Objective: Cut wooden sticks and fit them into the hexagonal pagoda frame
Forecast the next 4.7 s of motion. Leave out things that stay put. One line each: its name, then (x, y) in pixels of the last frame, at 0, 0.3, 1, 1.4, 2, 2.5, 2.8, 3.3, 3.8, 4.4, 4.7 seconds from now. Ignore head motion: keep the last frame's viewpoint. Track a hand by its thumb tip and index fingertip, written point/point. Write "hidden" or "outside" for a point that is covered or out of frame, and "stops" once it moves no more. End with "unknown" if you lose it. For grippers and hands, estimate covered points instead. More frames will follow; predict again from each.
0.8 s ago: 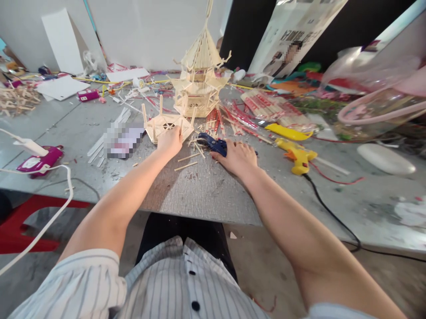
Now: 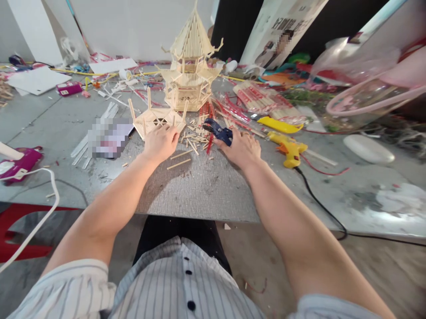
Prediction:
few short wooden sticks: (180, 160) (182, 157) (186, 151) (188, 156) (190, 156) (190, 155) (191, 154) (193, 157) (193, 155) (187, 161) (190, 159)
left hand: (177, 134)/(176, 137) (194, 159)/(188, 151) (185, 160)/(180, 153) (184, 160)/(179, 160) (185, 159)/(180, 161) (189, 159)/(185, 160) (188, 159)/(186, 160) (189, 160)/(186, 160) (191, 160)/(186, 160) (182, 150)/(179, 151) (189, 163)/(182, 157)
right hand: (215, 139)/(232, 130) (214, 141)/(231, 131) (211, 144)/(227, 136) (211, 145)/(228, 133) (203, 149)/(198, 140) (192, 160)/(189, 160) (193, 159)/(191, 161) (199, 154)/(197, 155) (199, 155)/(197, 156) (199, 152)/(194, 153) (201, 151)/(196, 151)

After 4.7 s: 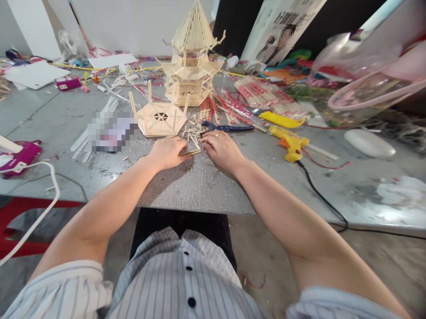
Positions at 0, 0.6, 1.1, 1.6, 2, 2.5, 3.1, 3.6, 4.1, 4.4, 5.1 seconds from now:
few short wooden sticks: (191, 152) (191, 154) (197, 152) (197, 152) (197, 152) (195, 151) (200, 157) (199, 154) (197, 137) (201, 139) (198, 143)
left hand: (191, 157)/(183, 152) (185, 154)/(180, 155) (206, 157)/(207, 128) (210, 155)/(217, 132) (201, 148)/(201, 133) (192, 152)/(184, 151) (187, 156)/(184, 156) (186, 156)/(185, 158) (193, 142)/(191, 144) (194, 148)/(193, 149) (193, 153)/(190, 156)
right hand: (203, 145)/(198, 146) (199, 150)/(195, 149) (247, 110)/(204, 115) (248, 114)/(195, 120) (219, 120)/(214, 129) (200, 144)/(198, 146) (208, 142)/(204, 145) (209, 139)/(203, 137) (193, 150)/(196, 148) (191, 146)/(193, 152) (196, 149)/(196, 152)

